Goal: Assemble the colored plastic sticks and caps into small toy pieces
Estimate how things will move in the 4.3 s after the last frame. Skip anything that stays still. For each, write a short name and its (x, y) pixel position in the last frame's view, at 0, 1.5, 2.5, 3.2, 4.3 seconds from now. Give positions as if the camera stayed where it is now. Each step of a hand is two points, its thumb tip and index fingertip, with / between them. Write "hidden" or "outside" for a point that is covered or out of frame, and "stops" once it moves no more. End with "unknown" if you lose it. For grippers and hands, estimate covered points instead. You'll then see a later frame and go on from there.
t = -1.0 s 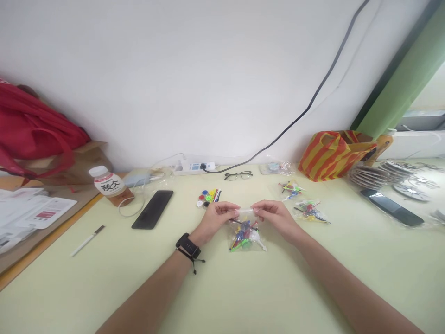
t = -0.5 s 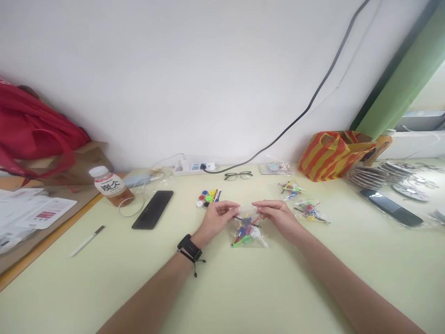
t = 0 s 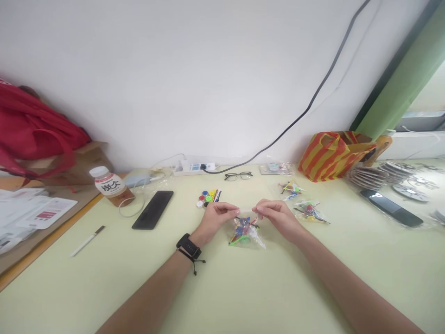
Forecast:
clear bag of colored toy pieces: (246, 230) (245, 240) (251, 236) (248, 234) (264, 200)
left hand: (239, 212)/(240, 210) (247, 222)/(246, 222) (245, 217)/(244, 216) (244, 215)/(243, 213) (242, 211)/(242, 216)
right hand: (258, 210)/(255, 214) (250, 220)/(256, 226) (258, 219)/(280, 220) (254, 216)/(259, 222) (261, 210)/(260, 215)

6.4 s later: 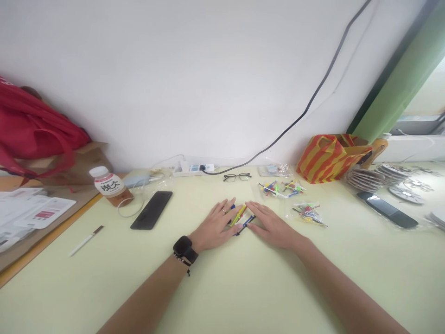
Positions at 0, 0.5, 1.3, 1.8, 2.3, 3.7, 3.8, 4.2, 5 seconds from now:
red plastic cap: (216, 203) (225, 210) (226, 211) hidden hidden hidden hidden hidden hidden
green plastic cap: (207, 200) (207, 200) (231, 210) (231, 210) hidden (222, 213) stops
left hand: (238, 226)/(243, 207) (222, 215)/(233, 206) (234, 217)/(238, 203) (228, 214)/(239, 204) (231, 210)/(236, 209) (229, 213)/(233, 210) (229, 212)/(233, 210) (228, 213)/(232, 210) (227, 210)/(231, 206)
right hand: (250, 226)/(245, 204) (249, 227)/(240, 214) (252, 219)/(246, 213) (252, 221)/(246, 222) (253, 218)/(246, 218) (250, 219)/(248, 221) (251, 217)/(248, 219) (252, 216)/(246, 216) (250, 221)/(248, 223)

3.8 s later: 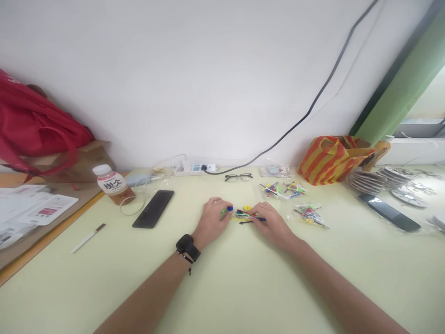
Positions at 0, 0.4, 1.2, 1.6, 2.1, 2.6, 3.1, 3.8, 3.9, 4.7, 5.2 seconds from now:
blue plastic cap: (230, 209) (230, 209) (228, 206) (221, 197) (220, 198) (221, 197) (222, 199) (228, 203) (228, 202) (226, 200) (230, 205)
blue plastic stick: (245, 222) (245, 222) (245, 222) (245, 222) (243, 221) (245, 217) (241, 222) (241, 222) (241, 221) (236, 228) (244, 212)
green plastic cap: (225, 212) (224, 211) (222, 210) (226, 208) (232, 204) stops
bunch of colored plastic sticks: (244, 216) (243, 217) (246, 217) (246, 215) (245, 212) (250, 206) stops
left hand: (231, 212)/(235, 209) (229, 212)/(233, 209) (229, 209)/(233, 205) (222, 200)/(224, 196) (223, 202)/(224, 198) (223, 200)/(225, 196) (226, 201)/(225, 199) (232, 206)/(233, 205) (232, 206)/(233, 205) (229, 204)/(230, 201) (233, 209)/(233, 208)
right hand: (253, 217)/(250, 219) (254, 216)/(248, 216) (252, 221)/(249, 223) (256, 220)/(255, 222) (255, 226)/(252, 228) (256, 223)/(252, 224) (252, 226)/(248, 228) (253, 227)/(249, 229) (253, 227)/(249, 229) (247, 232)/(245, 235) (254, 215)/(253, 217)

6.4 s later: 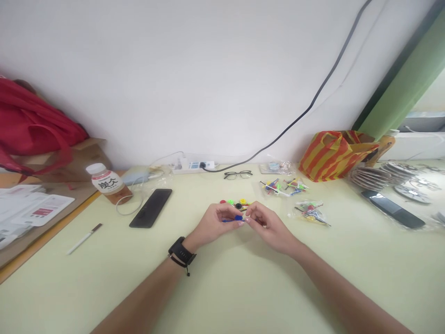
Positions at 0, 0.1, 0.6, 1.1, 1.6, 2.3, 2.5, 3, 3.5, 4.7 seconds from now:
blue plastic stick: (233, 220) (240, 219) (243, 222) (241, 215) (238, 212) (242, 218) (242, 218) (242, 213) (243, 221) (242, 216)
left hand: (246, 225)/(246, 219) (245, 225)/(243, 217) (246, 228)/(242, 224) (241, 213)/(239, 212) (236, 210)/(236, 209) (241, 215)/(242, 211) stops
right hand: (247, 217)/(248, 219) (248, 213)/(250, 216) (248, 213)/(249, 216) (251, 210)/(249, 205) (251, 209)/(260, 233) (245, 217)/(243, 211) (247, 216)/(245, 199) (254, 207)/(262, 226) (248, 216)/(245, 208) (248, 215)/(246, 207)

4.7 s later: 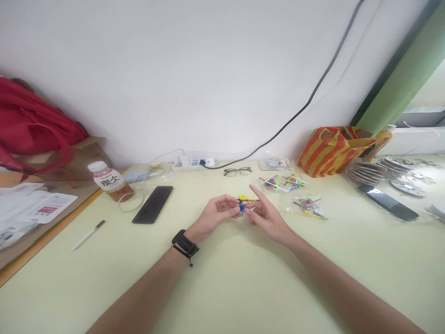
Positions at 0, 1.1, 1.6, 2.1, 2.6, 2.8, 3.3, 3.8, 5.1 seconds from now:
right hand: (247, 209)/(245, 202) (249, 210)/(256, 182) (253, 199)/(252, 204) (250, 211)/(247, 193) (245, 212)/(249, 213) (245, 214)/(246, 212) (260, 202)/(265, 226) (244, 212)/(244, 210) (245, 215)/(245, 195)

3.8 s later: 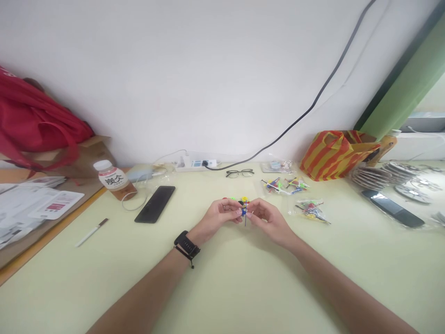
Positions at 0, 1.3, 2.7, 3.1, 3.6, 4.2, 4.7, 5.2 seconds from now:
blue plastic cap: (244, 212) (243, 210) (215, 189) (206, 197) stops
blue plastic stick: (245, 215) (243, 212) (215, 188) (204, 193) (212, 195) (207, 198) stops
white plastic cap: hidden hidden (233, 206) (233, 206) (233, 206) (233, 211) (237, 215) (233, 224)
black plastic stick: hidden hidden (244, 208) (247, 212) (248, 217) (247, 214) (252, 207) (247, 216)
left hand: (243, 213)/(243, 209) (242, 211)/(242, 208) (204, 182)/(213, 187) (215, 194)/(213, 192) (219, 199)/(218, 189) (236, 214)/(242, 210) (241, 218)/(245, 217) (247, 225)/(245, 227)
right hand: (247, 214)/(247, 212) (248, 216)/(248, 197) (253, 220)/(245, 207) (257, 216)/(250, 208) (258, 214)/(255, 218) (255, 211)/(251, 213) (258, 209)/(256, 211) (255, 217)/(254, 221)

